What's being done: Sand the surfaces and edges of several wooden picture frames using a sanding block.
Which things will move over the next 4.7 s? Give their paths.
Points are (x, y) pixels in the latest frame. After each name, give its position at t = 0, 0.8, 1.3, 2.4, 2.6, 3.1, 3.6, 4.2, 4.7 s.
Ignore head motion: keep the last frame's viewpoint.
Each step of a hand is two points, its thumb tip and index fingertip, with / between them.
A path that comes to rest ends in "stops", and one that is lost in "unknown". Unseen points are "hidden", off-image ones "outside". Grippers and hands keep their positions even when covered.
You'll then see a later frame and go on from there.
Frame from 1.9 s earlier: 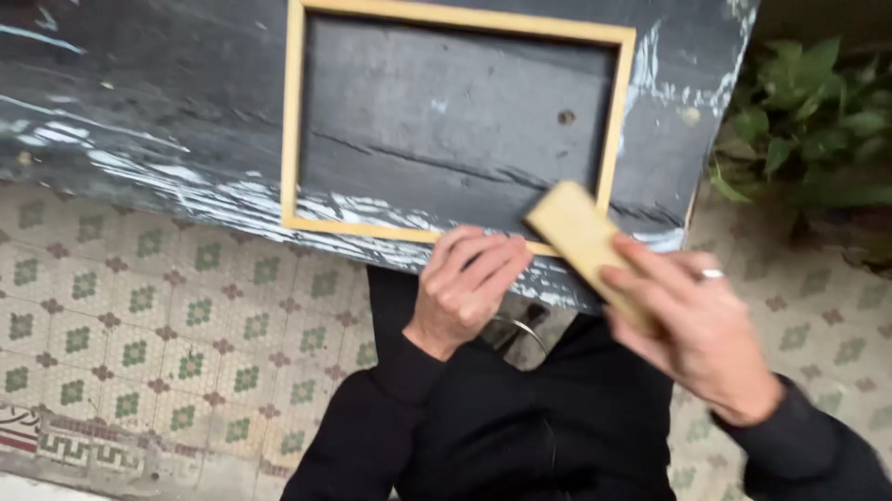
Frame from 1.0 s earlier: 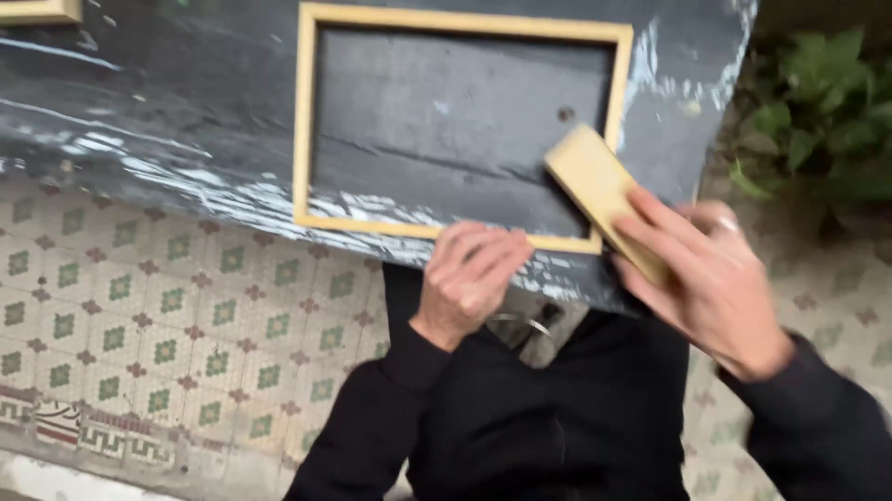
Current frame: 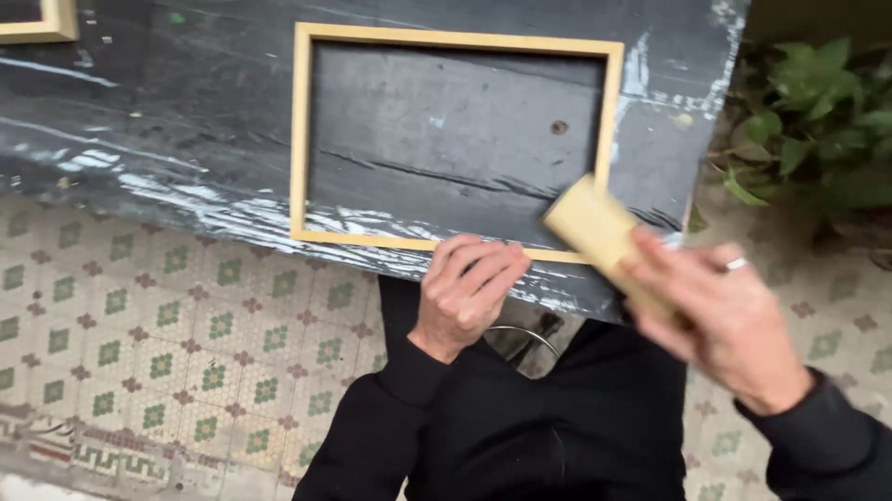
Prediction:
pale yellow sanding block: (616, 250) (619, 249) (612, 261) (620, 245) (583, 263) (575, 245) (579, 244) (613, 253) (599, 263)
right hand: (642, 316)/(627, 261) (640, 306)/(633, 255) (629, 316)/(623, 272) (640, 306)/(638, 257) (602, 318)/(591, 273) (596, 314)/(587, 263) (604, 308)/(594, 258) (629, 309)/(622, 263) (622, 314)/(610, 272)

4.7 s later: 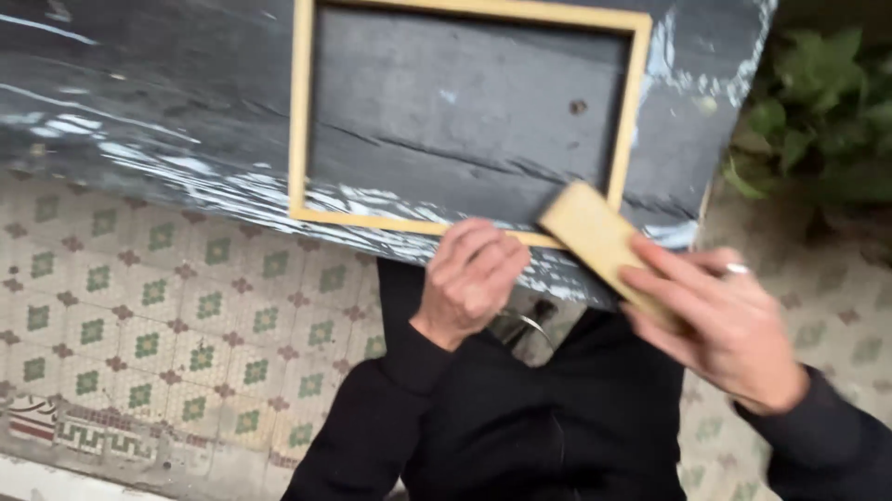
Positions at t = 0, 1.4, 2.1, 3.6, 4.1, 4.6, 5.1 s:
light wooden picture frame: (464, 120) (463, 122) (463, 125) (463, 131) (473, 128) (488, 106) (519, 106)
pale yellow sanding block: (615, 259) (633, 232) (595, 257) (597, 228) (765, 260) (748, 278) (799, 271)
left hand: (515, 255)/(521, 250) (517, 257)/(523, 252) (516, 259)/(523, 256) (510, 268)/(518, 263) (523, 272)/(535, 252) (646, 297)/(652, 230) (613, 246)/(639, 186)
right hand: (636, 312)/(627, 269) (655, 291)/(651, 245) (622, 318)/(608, 267) (621, 293)/(613, 240) (732, 343)/(751, 288) (735, 318)/(766, 268) (784, 318)/(831, 260)

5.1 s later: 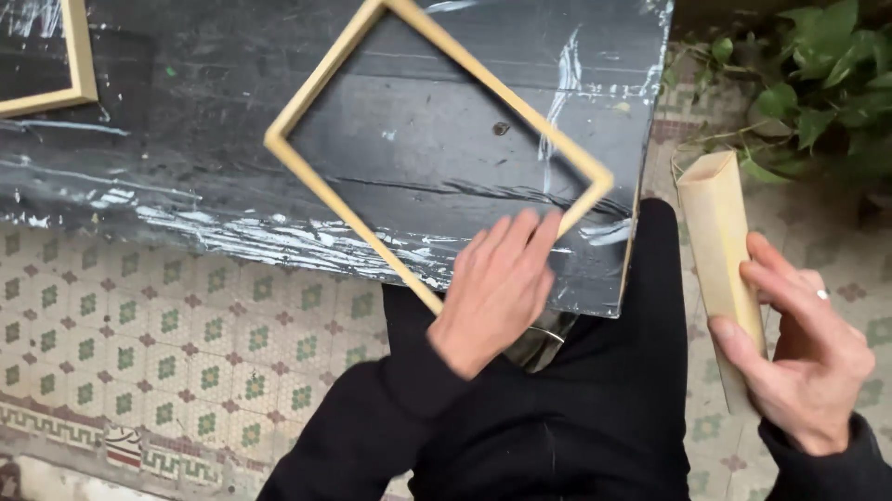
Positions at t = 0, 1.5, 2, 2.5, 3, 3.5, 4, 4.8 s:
pale yellow sanding block: (725, 276) (525, 251) (544, 239) (549, 239) (562, 243) (566, 237) (565, 257) (557, 267)
left hand: (542, 267)/(552, 214) (473, 292)/(478, 277) (476, 287)/(479, 277) stops
right hand: (716, 322)/(752, 263) (565, 303)/(543, 263) (579, 294)/(557, 252) (572, 298)/(555, 256) (581, 307)/(562, 266) (578, 310)/(558, 262) (568, 316)/(549, 273) (568, 321)/(541, 282)

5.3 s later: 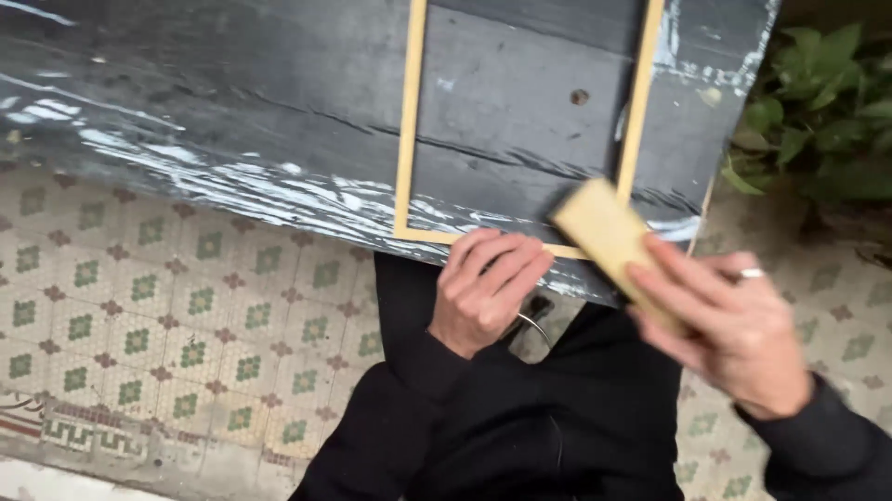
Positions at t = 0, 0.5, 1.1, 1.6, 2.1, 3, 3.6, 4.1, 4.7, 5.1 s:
pale yellow sanding block: (622, 256) (611, 255) (634, 255) (598, 262) (589, 232) (606, 266) (632, 237) (625, 258) (643, 238) (588, 249)
right hand: (633, 305)/(623, 265) (629, 308)/(623, 258) (634, 316)/(626, 270) (624, 312)/(608, 265) (632, 287)/(620, 242) (624, 315)/(613, 266) (627, 299)/(620, 250) (636, 312)/(625, 266) (650, 317)/(634, 266) (631, 301)/(617, 252)

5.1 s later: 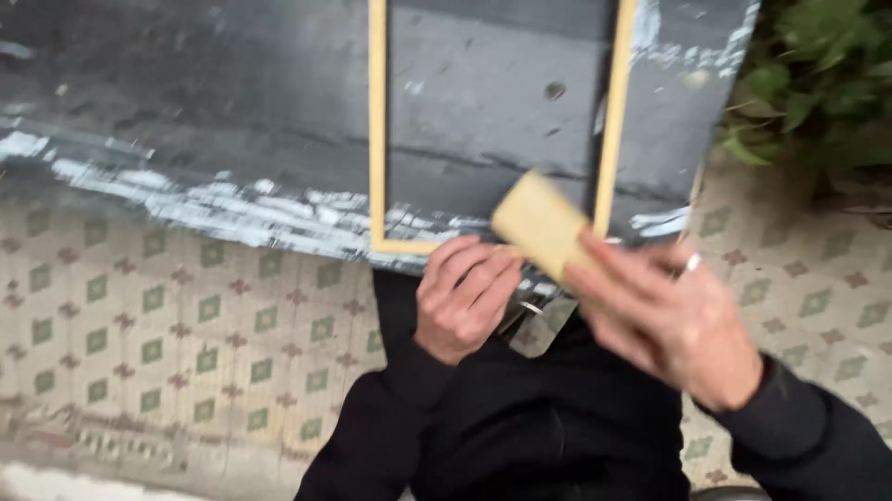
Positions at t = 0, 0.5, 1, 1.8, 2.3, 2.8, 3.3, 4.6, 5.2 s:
light wooden picture frame: (496, 89) (506, 93) (510, 102) (508, 106) (498, 101) (487, 98) (485, 111) (448, 124) (439, 134)
pale yellow sanding block: (567, 253) (600, 218) (625, 233) (626, 253) (625, 272) (803, 307) (749, 306) (637, 254) (609, 213)
left hand: (513, 274)/(519, 267) (515, 278)/(518, 275) (514, 271)/(515, 272) (512, 273)/(513, 274) (511, 275)/(512, 276) (534, 301)/(542, 282) (584, 331)/(583, 279) (484, 271)/(508, 237) (500, 274)/(517, 248)
right hand: (614, 303)/(595, 256) (640, 287)/(630, 234) (641, 319)/(625, 266) (640, 325)/(622, 278) (636, 332)/(615, 288) (787, 351)/(811, 308) (731, 352)/(739, 335) (644, 322)/(650, 265) (619, 284)/(617, 231)

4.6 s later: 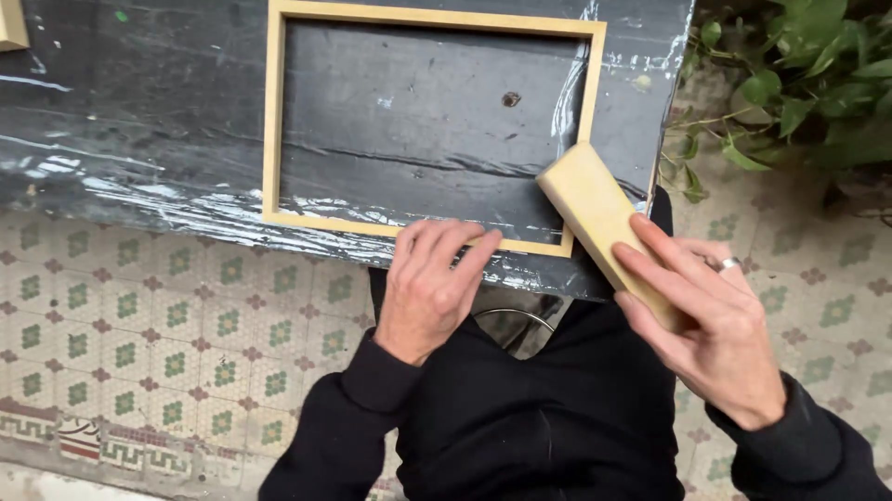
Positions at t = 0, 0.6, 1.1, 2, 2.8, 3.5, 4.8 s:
pale yellow sanding block: (613, 237) (586, 201) (602, 210) (555, 209) (566, 204) (585, 244) (559, 232)
left hand: (473, 262)/(490, 227) (489, 264)/(501, 237) (490, 261)/(492, 246) stops
right hand: (626, 302)/(624, 246) (601, 268)/(592, 216) (624, 271)/(612, 227) (586, 284)/(565, 233) (594, 270)/(577, 223) (617, 305)/(595, 260) (590, 299)/(568, 245)

